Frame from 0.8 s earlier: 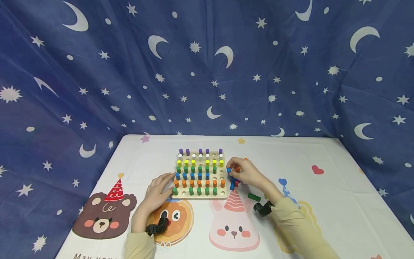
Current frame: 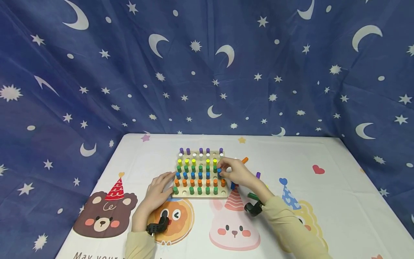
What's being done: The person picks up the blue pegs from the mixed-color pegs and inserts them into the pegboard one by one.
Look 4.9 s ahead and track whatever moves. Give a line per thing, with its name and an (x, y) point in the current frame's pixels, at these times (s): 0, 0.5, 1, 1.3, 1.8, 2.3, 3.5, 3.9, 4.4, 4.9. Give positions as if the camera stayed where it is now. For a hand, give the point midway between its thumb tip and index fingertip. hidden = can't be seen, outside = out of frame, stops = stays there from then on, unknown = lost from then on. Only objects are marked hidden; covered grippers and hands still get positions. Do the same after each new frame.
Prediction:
right hand: (218, 172) (215, 173) (215, 174) (215, 175) (215, 175) (217, 173) (229, 179) (231, 182) (232, 186) (233, 188)

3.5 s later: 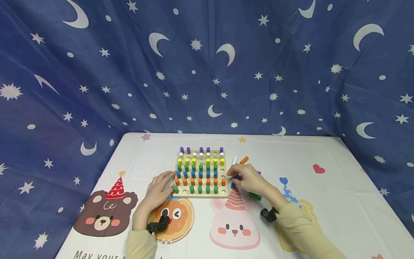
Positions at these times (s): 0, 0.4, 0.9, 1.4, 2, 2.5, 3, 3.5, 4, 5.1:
blue peg: (233, 184) (233, 183) (234, 184) (235, 186) (233, 185) (232, 182) (230, 177) (227, 174) (225, 173) (223, 174)
right hand: (230, 179) (231, 182) (233, 185) (233, 188) (232, 186) (231, 183) (229, 178) (225, 175) (223, 173) (222, 175)

